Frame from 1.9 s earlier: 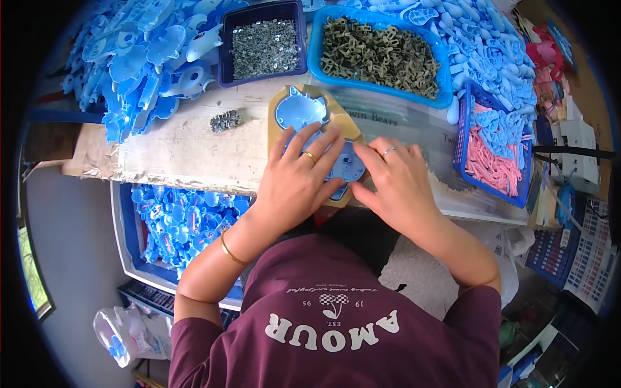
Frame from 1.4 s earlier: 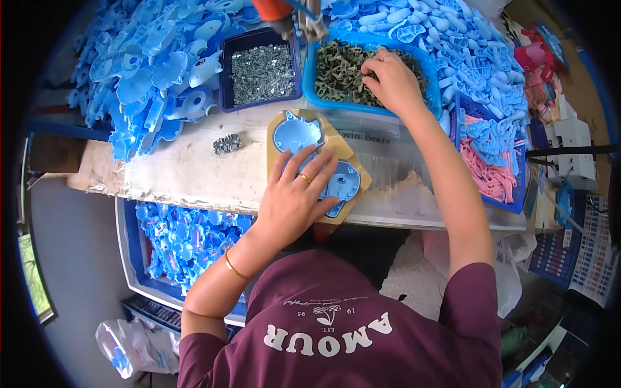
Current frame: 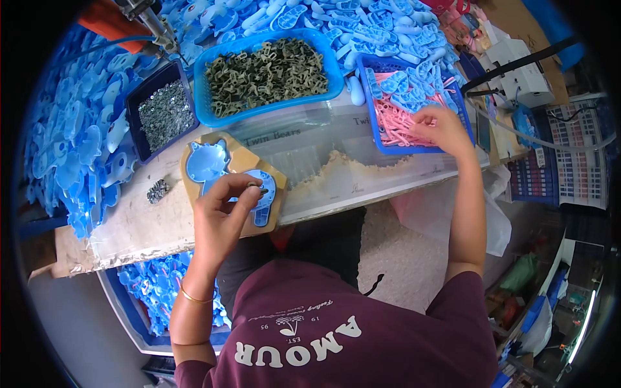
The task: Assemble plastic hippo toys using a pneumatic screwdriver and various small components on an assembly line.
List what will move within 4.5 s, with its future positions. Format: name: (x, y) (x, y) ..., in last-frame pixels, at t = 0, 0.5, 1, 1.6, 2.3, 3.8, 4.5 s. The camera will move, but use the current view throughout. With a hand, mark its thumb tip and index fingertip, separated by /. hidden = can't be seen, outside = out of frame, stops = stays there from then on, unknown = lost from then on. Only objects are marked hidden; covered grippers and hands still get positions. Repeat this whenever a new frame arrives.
orange electric screwdriver: (115, 24) (115, 24) (115, 24) (115, 24) (115, 24) (115, 24) (127, 36)
pink plastic link: (419, 124) (292, 175) (272, 173) (266, 185) (241, 192) (240, 190) (228, 200)
small olive plastic lever: (256, 187) (272, 184) (266, 179) (259, 183) (248, 186) (236, 188) hidden
left hand: (252, 191)/(254, 183) (250, 176)/(254, 175) (238, 176)/(246, 181) (228, 179)/(236, 184) (211, 185)/(218, 182) (235, 220)/(227, 197) (232, 211)/(227, 194)
right hand: (412, 128)/(419, 125) (285, 178)/(285, 170) (266, 181)/(270, 173) (259, 188)/(265, 181) (244, 196)/(242, 190) (263, 187)/(266, 182) (97, 78)/(108, 9)

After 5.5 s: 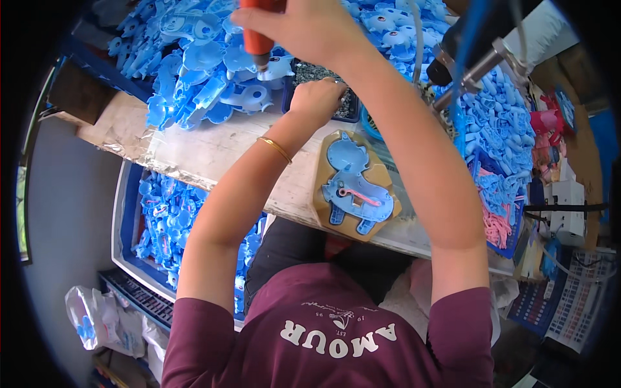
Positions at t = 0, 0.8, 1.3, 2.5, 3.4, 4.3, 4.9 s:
blue hippo body shell: (353, 182) (353, 182) (353, 182) (353, 182) (353, 182) (353, 182) (260, 239)
orange electric screwdriver: (260, 27) (443, 89) (462, 107) (440, 142) (303, 32) stops
black and steel pneumatic tool: (471, 53) (471, 53) (471, 53) (471, 53) (421, 60) (425, 125) (395, 73)
pink plastic link: (359, 196) (359, 196) (359, 196) (359, 196) (359, 196) (359, 196) (263, 253)
left hand: (337, 100)/(340, 91) (357, 188)/(348, 183) (369, 206)/(363, 197) (365, 217)/(363, 197) (342, 219)/(353, 196) (348, 218)/(356, 195) (213, 262)/(211, 252)
right hand: (237, 7)/outside (381, 122)/(374, 86) (400, 154)/(388, 110) (399, 162)/(399, 147) outside (409, 99)/(433, 46) (505, 110)/(504, 103)

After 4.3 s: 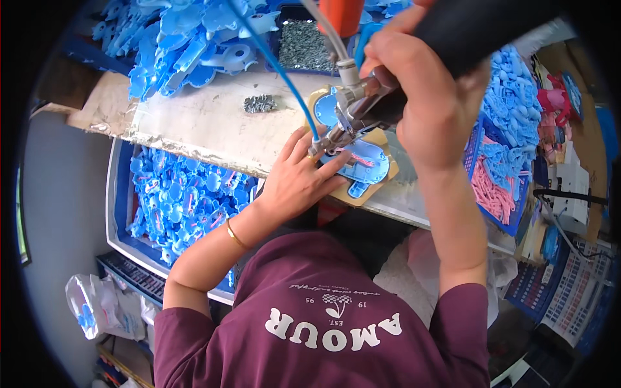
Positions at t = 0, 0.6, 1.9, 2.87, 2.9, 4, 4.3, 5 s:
blue hippo body shell: (351, 150) (233, 202) hidden hidden hidden hidden hidden hidden
blue hippo body shell: hidden hidden hidden hidden hidden (177, 25) (161, 39) (339, 131)
black and steel pneumatic tool: (417, 73) (383, 22) stops
pink plastic link: (357, 159) (231, 216) hidden hidden hidden hidden hidden hidden
blue hippo leg piece: hidden hidden (360, 175) (365, 172) (361, 177) (357, 185) stops
blue hippo leg piece: hidden hidden (497, 79) (378, 150) (364, 149) (324, 166) stops
left hand: (338, 181)/(346, 155) (189, 231)/(186, 220) (336, 205)/(351, 184) (339, 210)/(357, 193) (337, 214)/(356, 198) (156, 34)/(161, 14) (144, 59)/(134, 32) (312, 159)/(313, 114)
right hand: (384, 17)/outside (509, 76)/(508, 69) (493, 80)/(494, 73) (399, 165)/(387, 146) (383, 179)/(367, 162) (341, 182)/(331, 174) (350, 165)/(338, 148) (348, 180)/(342, 141)

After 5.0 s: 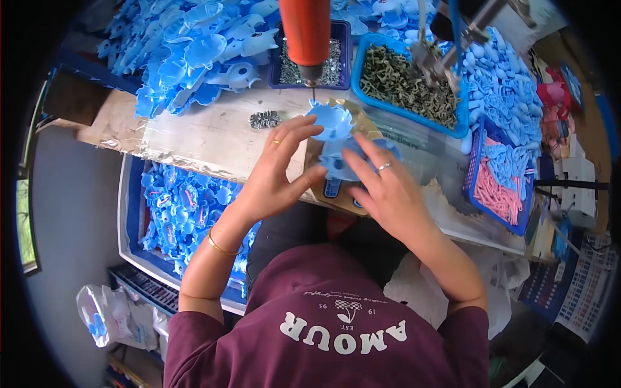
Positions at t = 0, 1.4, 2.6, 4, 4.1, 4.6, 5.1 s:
blue hippo body shell: (345, 144) (354, 153) (354, 153) (350, 149) stops
pink plastic link: hidden hidden hidden (474, 167) (473, 167) (448, 178) (394, 179)
small olive plastic lever: hidden hidden (416, 114) (387, 165) (386, 165) (384, 172) (381, 172)
left hand: (321, 172)/(320, 129) (354, 190)/(370, 153) (350, 191)/(365, 156) (374, 164)/(376, 157) (373, 165)/(376, 157) (376, 160)/(377, 161) (376, 162)/(373, 163)
right hand: (356, 191)/(348, 154) (373, 197)/(380, 160) (408, 125)/(412, 108) (471, 174)/(474, 164) (472, 173)/(475, 164) (447, 183)/(441, 176) (389, 187)/(395, 187)

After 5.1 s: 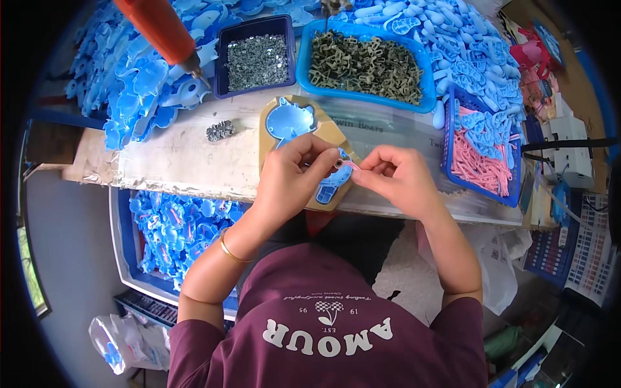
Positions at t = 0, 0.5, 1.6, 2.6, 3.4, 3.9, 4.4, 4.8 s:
orange electric screwdriver: (157, 29) (157, 29) (157, 29) outside outside (319, 6) (353, 12) (386, 67)
pink plastic link: (355, 168) (335, 172) (316, 162) (301, 164) stops
small olive plastic lever: (338, 163) (322, 172) (293, 161) stops
left hand: (333, 153)/(332, 154) (315, 154)/(320, 156) (293, 188)/(296, 165) (253, 103)/(255, 96) (265, 75)/(264, 77) (307, 121)/(293, 113) (327, 157)/(313, 145) (327, 180)/(321, 159)
right hand: (352, 177)/(360, 176) (335, 178)/(334, 167) (334, 169)/(338, 164) unknown

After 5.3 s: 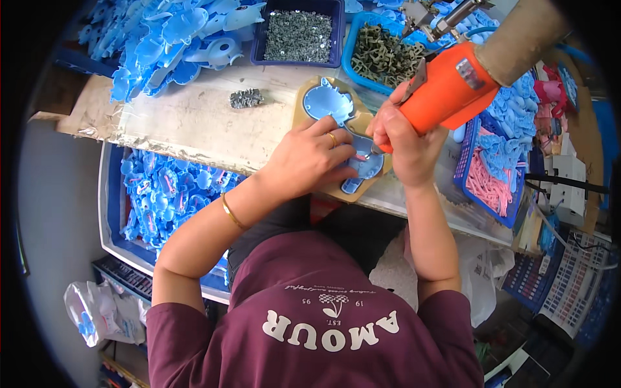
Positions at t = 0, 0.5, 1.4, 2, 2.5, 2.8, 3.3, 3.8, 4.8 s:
blue hippo body shell: (342, 134) (342, 134) (342, 134) (342, 134) (342, 134) (341, 133) (179, 216) hidden hidden
orange electric screwdriver: (441, 95) (432, 34) outside outside stops
black and steel pneumatic tool: (446, 17) (450, 12) (455, 3) (445, 43) (439, 54) (462, 18) outside stops
pink plastic link: (359, 158) (359, 158) (359, 158) (359, 158) (359, 158) (349, 148) (180, 221) hidden hidden
blue hippo leg piece: hidden hidden hidden hidden hidden hidden hidden (501, 91) (319, 164)
left hand: (350, 173)/(346, 156) (346, 170)/(354, 151) (329, 175)/(338, 149) (332, 177)/(341, 148) (330, 174)/(340, 148) (326, 172)/(331, 153) (161, 239)/(160, 215) (299, 200)/(317, 166) (319, 178)/(324, 154)
right hand: (383, 106)/(389, 90) (381, 67)/(389, 26) unknown

